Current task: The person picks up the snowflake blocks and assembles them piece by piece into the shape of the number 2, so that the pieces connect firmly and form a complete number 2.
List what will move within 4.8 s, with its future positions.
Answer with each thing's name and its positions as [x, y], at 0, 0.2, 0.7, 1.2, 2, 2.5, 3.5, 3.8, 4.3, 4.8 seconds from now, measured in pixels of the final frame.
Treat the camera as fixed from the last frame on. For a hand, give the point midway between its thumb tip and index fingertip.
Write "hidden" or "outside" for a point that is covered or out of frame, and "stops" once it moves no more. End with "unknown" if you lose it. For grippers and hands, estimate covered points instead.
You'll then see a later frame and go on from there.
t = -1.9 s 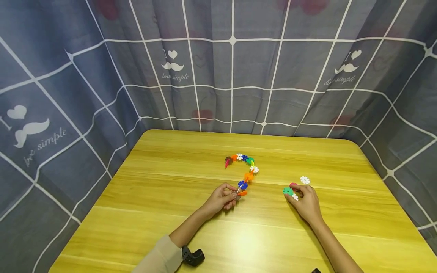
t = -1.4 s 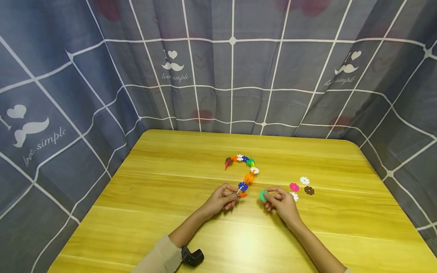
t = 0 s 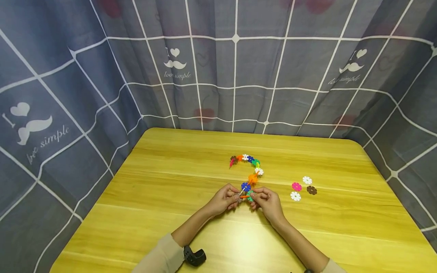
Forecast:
pink snowflake block: [296, 187] [296, 187] [296, 187] [296, 187] [298, 186] [267, 192] [257, 198] stops
left hand: [238, 196] [237, 195] [239, 196] [251, 199] [250, 197] [249, 197] [248, 202] [248, 203] [248, 199] [246, 196]
right hand: [250, 195] [250, 194] [252, 197] [290, 195] [298, 188] [271, 192] [255, 202] stops

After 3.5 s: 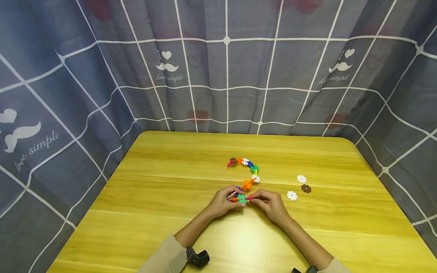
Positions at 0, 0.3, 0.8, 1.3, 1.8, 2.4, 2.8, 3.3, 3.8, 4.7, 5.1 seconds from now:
multicolored snowflake block chain: [247, 184] [248, 185] [246, 182] [246, 183] [245, 183] [244, 184] [243, 184] [243, 183] [244, 184] [241, 184] [234, 179]
green snowflake block: [242, 199] [241, 200] [242, 198] [243, 201] [243, 201] [239, 200] [237, 198] [237, 198] [237, 199] [233, 197] [229, 193]
pink snowflake block: [251, 198] [249, 199] [249, 199] [250, 200] [249, 201] [248, 200] [246, 198] [246, 198] [246, 199] [243, 199] [236, 193]
white snowflake block: [292, 196] [292, 196] [292, 196] [292, 196] [291, 195] [273, 197] [253, 197] [254, 198] [253, 199] [249, 199] [243, 193]
right hand: [250, 202] [249, 203] [249, 203] [248, 202] [288, 197] [273, 198] [256, 197] [257, 198] [253, 198] [249, 198] [274, 184]

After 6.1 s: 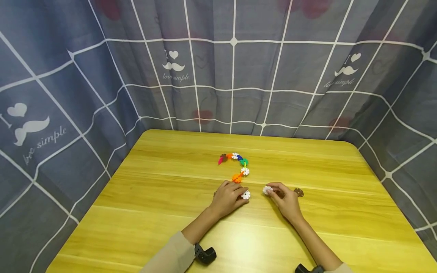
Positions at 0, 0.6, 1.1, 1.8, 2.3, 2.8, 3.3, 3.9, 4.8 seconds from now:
white snowflake block: [268, 190] [256, 194] [254, 194] stops
brown snowflake block: [298, 193] [298, 193] [298, 193] [298, 193] [298, 193] [298, 193] [298, 193] [307, 197] [267, 201]
right hand: [268, 190] [256, 195] [253, 197] [255, 198] [255, 198] [255, 202] [289, 187] [299, 196] [262, 195]

